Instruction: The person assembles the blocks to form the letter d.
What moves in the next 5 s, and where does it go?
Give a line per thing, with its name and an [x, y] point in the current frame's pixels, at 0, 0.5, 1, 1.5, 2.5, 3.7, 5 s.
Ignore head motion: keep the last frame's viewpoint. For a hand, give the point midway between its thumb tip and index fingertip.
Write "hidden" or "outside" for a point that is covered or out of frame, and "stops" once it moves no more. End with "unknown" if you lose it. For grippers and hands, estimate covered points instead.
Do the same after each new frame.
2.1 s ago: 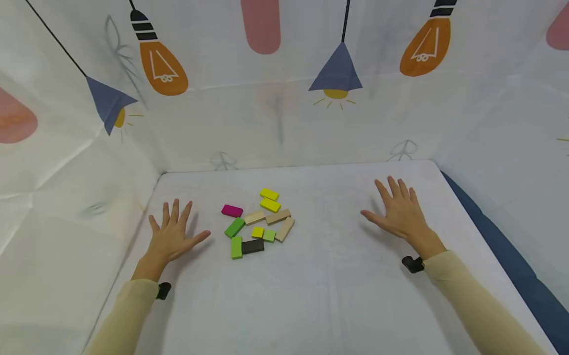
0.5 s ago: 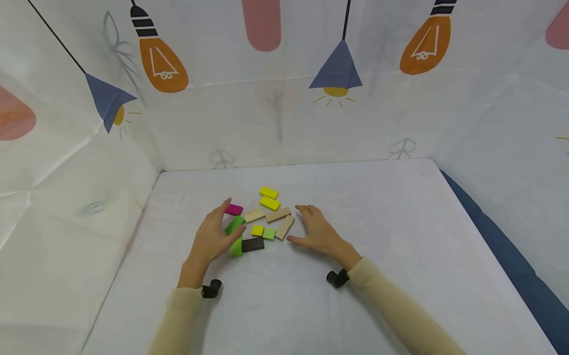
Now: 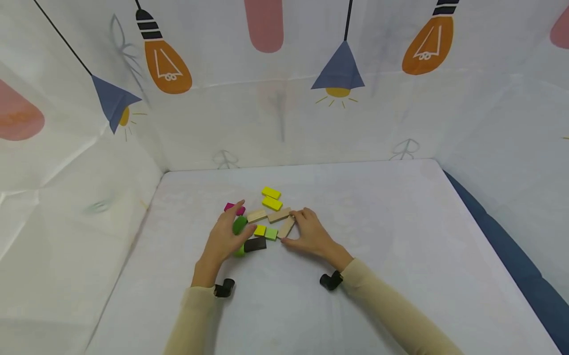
long plain wooden block: [286, 228] [287, 227] [294, 228] [309, 232] [324, 231] [323, 233] [319, 243]
long plain wooden block: [279, 215] [279, 215] [279, 215] [279, 215] [285, 215] [293, 210] [305, 215]
left hand: [249, 215] [256, 217] [267, 217] [276, 218] [289, 217] [298, 212] [306, 214]
right hand: [286, 229] [287, 230] [294, 231] [311, 234] [327, 234] [325, 235] [322, 248]

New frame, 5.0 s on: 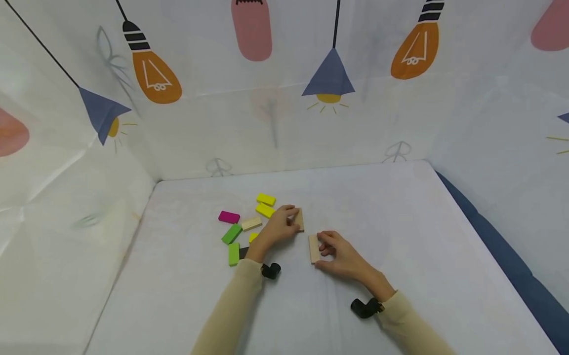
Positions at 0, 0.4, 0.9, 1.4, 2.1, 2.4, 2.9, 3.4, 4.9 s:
long plain wooden block: [299, 220] [299, 220] [303, 221] [309, 222] stops
left hand: [300, 219] [299, 220] [303, 221] [308, 223] [312, 224] [312, 224] [312, 224] [308, 222] [275, 209]
right hand: [317, 253] [318, 253] [318, 253] [318, 253] [317, 253] [317, 253] [317, 254] [318, 245] [315, 240]

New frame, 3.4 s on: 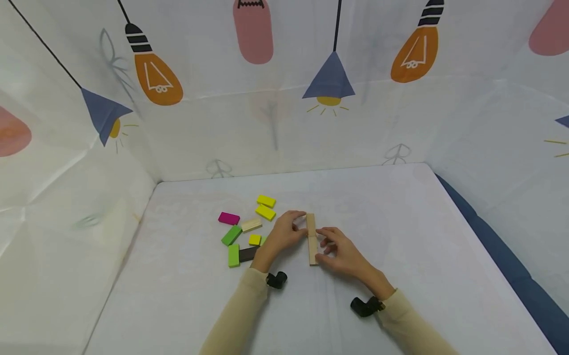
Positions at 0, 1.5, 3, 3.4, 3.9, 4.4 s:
left hand: [308, 224] [275, 211] [266, 210] stops

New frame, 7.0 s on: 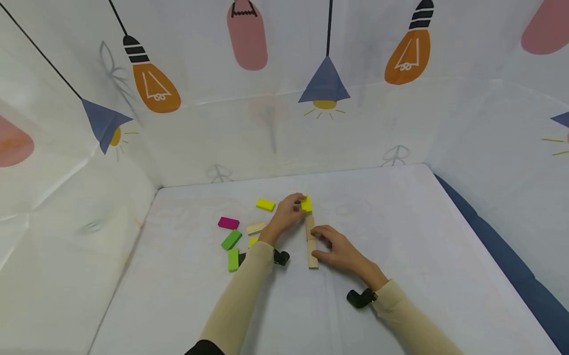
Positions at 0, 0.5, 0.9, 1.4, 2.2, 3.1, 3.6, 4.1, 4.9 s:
left hand: [307, 206] [308, 208] [308, 211] [308, 213] [302, 207] [275, 201] [265, 202] stops

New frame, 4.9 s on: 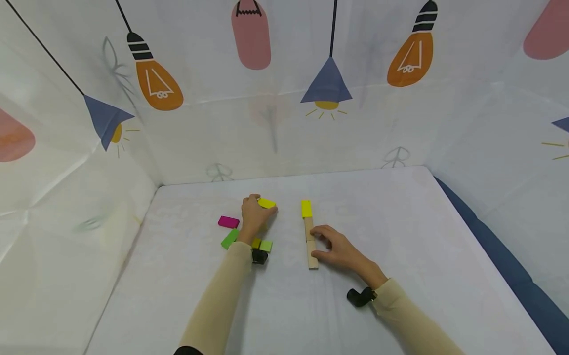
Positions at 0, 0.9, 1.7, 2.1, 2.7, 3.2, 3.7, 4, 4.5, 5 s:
yellow rectangular block: [267, 204] [274, 204] [280, 201] [288, 198] [299, 192] [304, 191] stops
left hand: [267, 203] [275, 205] [282, 202] [289, 200] [301, 193] [305, 192] stops

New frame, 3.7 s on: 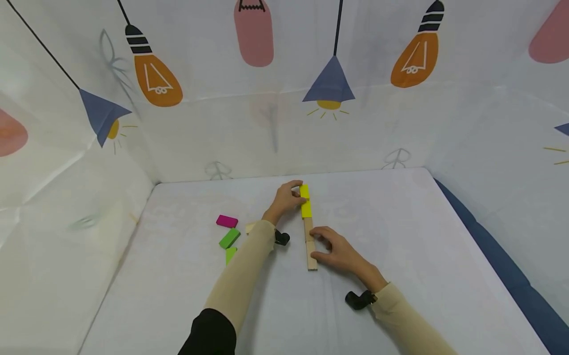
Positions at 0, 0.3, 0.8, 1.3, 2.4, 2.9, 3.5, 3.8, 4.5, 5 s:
left hand: [306, 192] [306, 192] [307, 193] [306, 194] [307, 196] [307, 200] [307, 200] [302, 199] [286, 199] [277, 217]

